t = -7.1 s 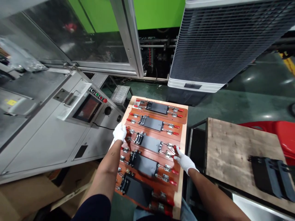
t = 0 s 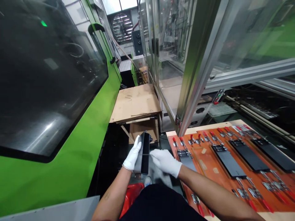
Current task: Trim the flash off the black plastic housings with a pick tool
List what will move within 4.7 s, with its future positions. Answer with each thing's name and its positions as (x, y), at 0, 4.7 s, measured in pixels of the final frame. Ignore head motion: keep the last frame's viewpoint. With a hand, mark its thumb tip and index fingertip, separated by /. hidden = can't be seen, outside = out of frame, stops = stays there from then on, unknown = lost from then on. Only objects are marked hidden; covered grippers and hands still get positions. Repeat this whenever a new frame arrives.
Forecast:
black plastic housing: (143, 153) (134, 150)
thin metal pick tool: (147, 154) (139, 151)
left hand: (141, 142)/(140, 136) (129, 138)/(126, 136)
right hand: (152, 158)/(151, 159) (144, 153)/(145, 155)

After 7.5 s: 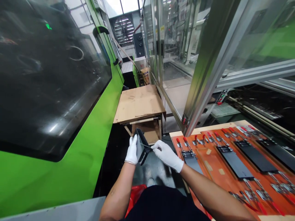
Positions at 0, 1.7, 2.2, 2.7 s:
black plastic housing: (142, 147) (144, 157) (145, 159) (145, 156)
thin metal pick tool: (147, 147) (149, 138) (146, 137) hidden
left hand: (136, 135)/(134, 134) (132, 146)/(146, 144) (141, 149)/(144, 151) (143, 146)/(145, 149)
right hand: (154, 150)/(153, 152) (149, 144)/(151, 149) (145, 145)/(144, 148) unknown

